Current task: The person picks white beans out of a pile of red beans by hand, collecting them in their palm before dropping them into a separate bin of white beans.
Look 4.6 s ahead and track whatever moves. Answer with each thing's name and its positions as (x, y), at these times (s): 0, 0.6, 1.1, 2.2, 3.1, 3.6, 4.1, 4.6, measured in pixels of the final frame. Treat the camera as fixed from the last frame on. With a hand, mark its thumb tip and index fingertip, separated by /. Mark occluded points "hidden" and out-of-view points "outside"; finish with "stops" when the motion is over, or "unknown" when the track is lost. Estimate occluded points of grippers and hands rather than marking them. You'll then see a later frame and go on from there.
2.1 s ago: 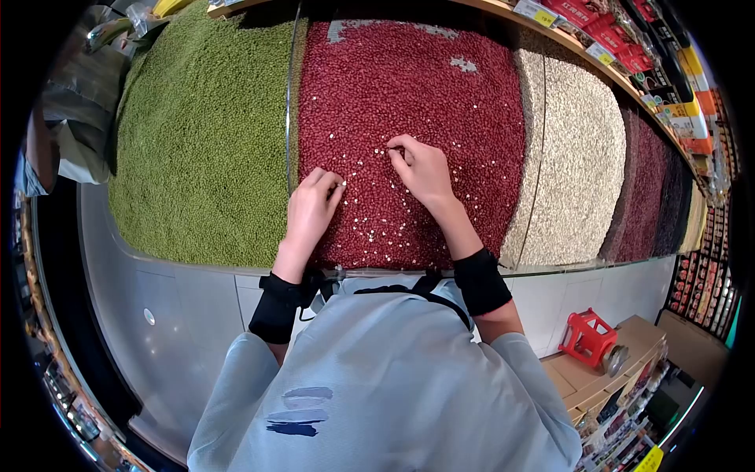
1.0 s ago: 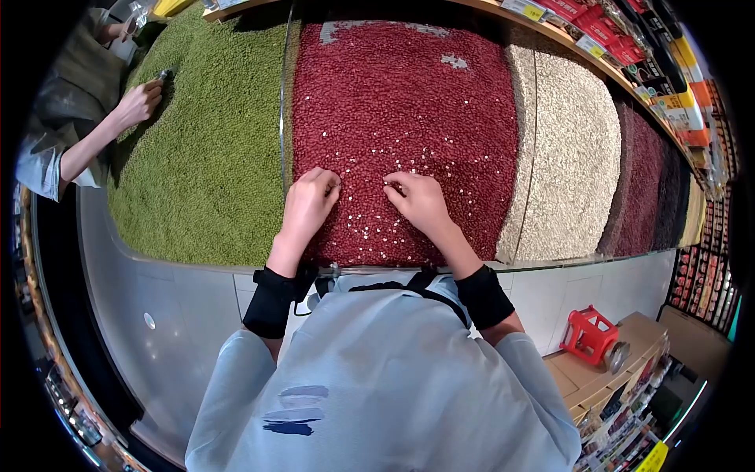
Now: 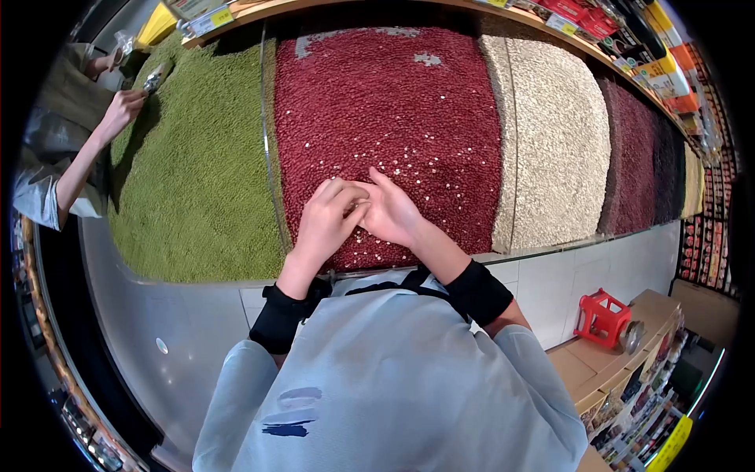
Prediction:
small handful of white beans: (363, 203) (438, 183) (497, 170) hidden hidden hidden hidden hidden
left hand: (364, 205)/(363, 196) (380, 200)/(377, 193) (309, 152)/(307, 146) (380, 229)/(383, 224) (378, 232)/(381, 227) stops
right hand: (374, 164)/(334, 178) (396, 166)/(354, 174) (518, 153)/(496, 136) (480, 191)/(486, 185) (479, 192)/(473, 195) (476, 195)/(472, 198) (460, 225)/(466, 226) (472, 214)/(472, 219)

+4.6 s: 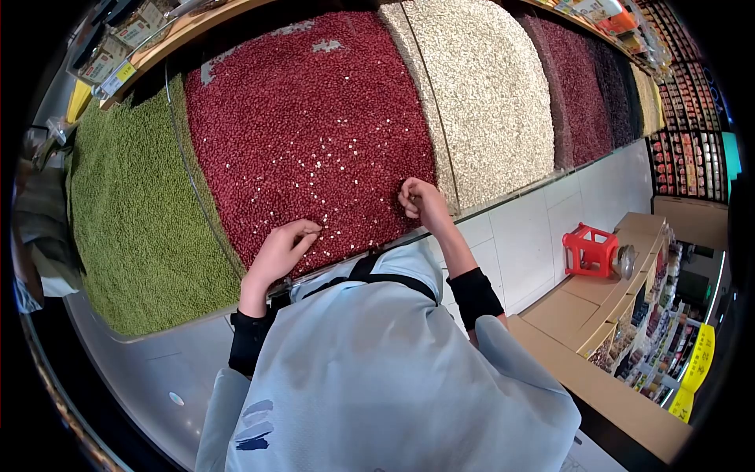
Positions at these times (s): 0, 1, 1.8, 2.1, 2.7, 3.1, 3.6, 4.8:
small handful of white beans: hidden hidden hidden hidden hidden hidden (371, 156) (361, 197)
left hand: (314, 233)/(317, 226) (314, 233)/(318, 225) (310, 190)/(311, 183) (307, 169)/(305, 161) (299, 168)/(297, 158) (299, 174)/(299, 167) (303, 178)/(304, 170) (352, 191)/(347, 186)
right hand: (407, 184)/(407, 189) (397, 167)/(399, 168) (365, 139)/(366, 143) (370, 131)/(367, 137) (319, 164)/(321, 158) (321, 161)/(324, 157) (383, 128)/(354, 124) (369, 167)/(344, 169)

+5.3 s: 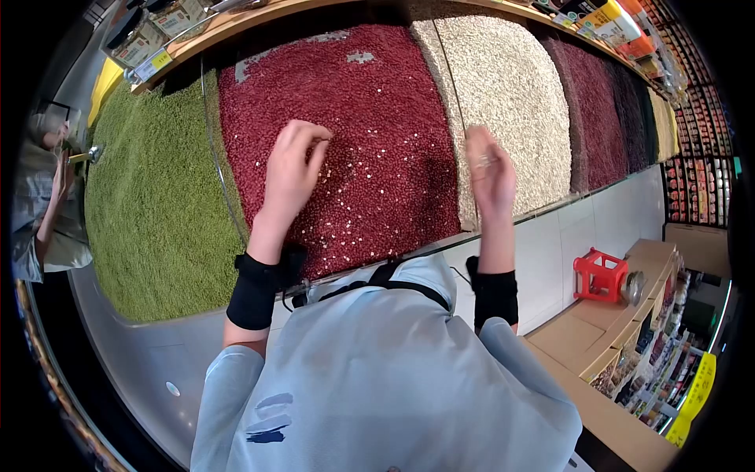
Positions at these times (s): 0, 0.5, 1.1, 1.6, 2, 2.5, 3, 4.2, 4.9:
left hand: (326, 141)/(325, 133) (381, 186)/(387, 158) (342, 163)/(354, 150) (324, 177)/(334, 168) (327, 184)/(338, 176) (326, 188)/(335, 181) (328, 193)/(338, 185) (329, 200)/(337, 193) (329, 201)/(337, 194)
right hand: (496, 140)/(480, 125) (386, 138)/(383, 127) (371, 134)/(370, 127) (388, 128)/(391, 125) (373, 160)/(374, 154) (421, 135)/(417, 138) (416, 134)/(419, 128) (436, 139)/(430, 141) (388, 154)/(391, 151)

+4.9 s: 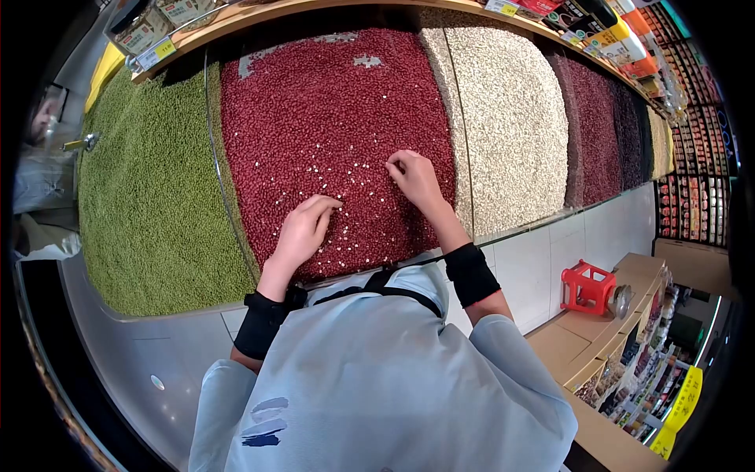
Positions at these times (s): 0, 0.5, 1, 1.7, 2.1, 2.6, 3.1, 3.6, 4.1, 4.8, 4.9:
right hand: (389, 162)/(392, 159) (387, 153)/(384, 154) (389, 162)/(392, 159) (370, 163)/(372, 160) (373, 164)/(375, 160) (376, 163)/(378, 161) (385, 202)/(387, 195) (406, 187)/(405, 189) (416, 219)/(411, 225) (388, 260)/(390, 252) (388, 258)/(389, 253)

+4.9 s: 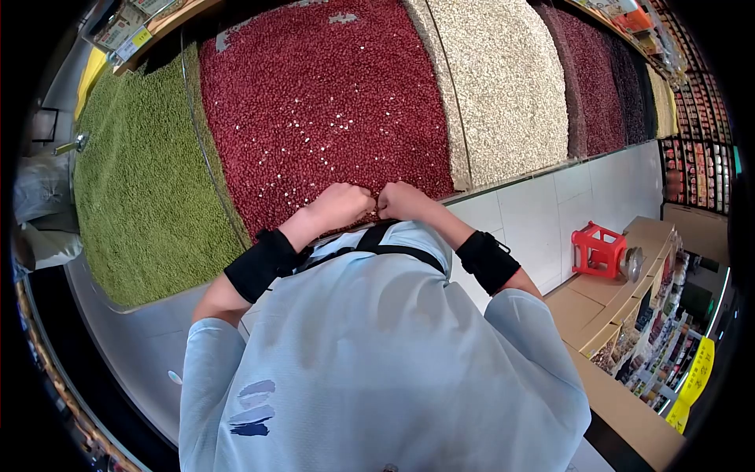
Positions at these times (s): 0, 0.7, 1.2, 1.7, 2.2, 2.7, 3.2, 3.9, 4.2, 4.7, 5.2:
small handful of white beans: hidden (408, 187) (391, 167) (359, 147) (342, 135) (336, 129) (333, 141) (332, 134) (332, 131) (330, 124) (328, 116)
left hand: (364, 210)/(366, 205) (373, 216)/(383, 211) (376, 183)/(385, 174) (347, 142)/(351, 130) (331, 139)/(329, 128) (313, 121)/(313, 109) (316, 131)/(313, 123) (309, 124)/(304, 116) (319, 122)/(319, 111) (331, 127)/(332, 114) (324, 124)/(323, 113)
right hand: (382, 213)/(383, 208) (398, 175)/(394, 186) (399, 142)/(375, 146) (361, 116)/(337, 118) (355, 103)/(317, 102) (352, 96)/(314, 99) (340, 104)/(305, 109) unknown

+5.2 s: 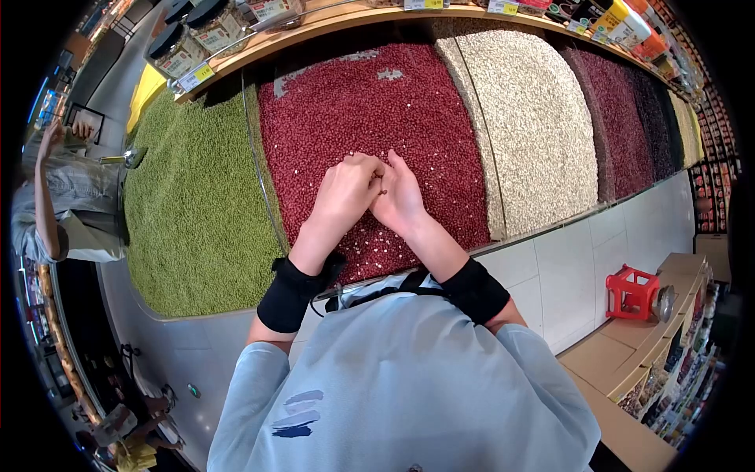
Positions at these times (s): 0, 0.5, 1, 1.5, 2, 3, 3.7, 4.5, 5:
left hand: (377, 178)/(376, 169) (333, 144)/(331, 135) (364, 171)/(366, 161) (377, 176)/(377, 166) (365, 160)/(363, 148) (289, 169)/(285, 160) (294, 172)/(288, 166) (317, 183)/(314, 180) (338, 224)/(345, 214)
right hand: (390, 148)/(355, 150) (402, 130)/(362, 123) (396, 135)/(357, 132) (402, 136)/(358, 134) (411, 131)/(366, 126) (520, 129)/(526, 118) (361, 159)/(361, 152) (357, 159)/(361, 154) (408, 163)/(405, 158)

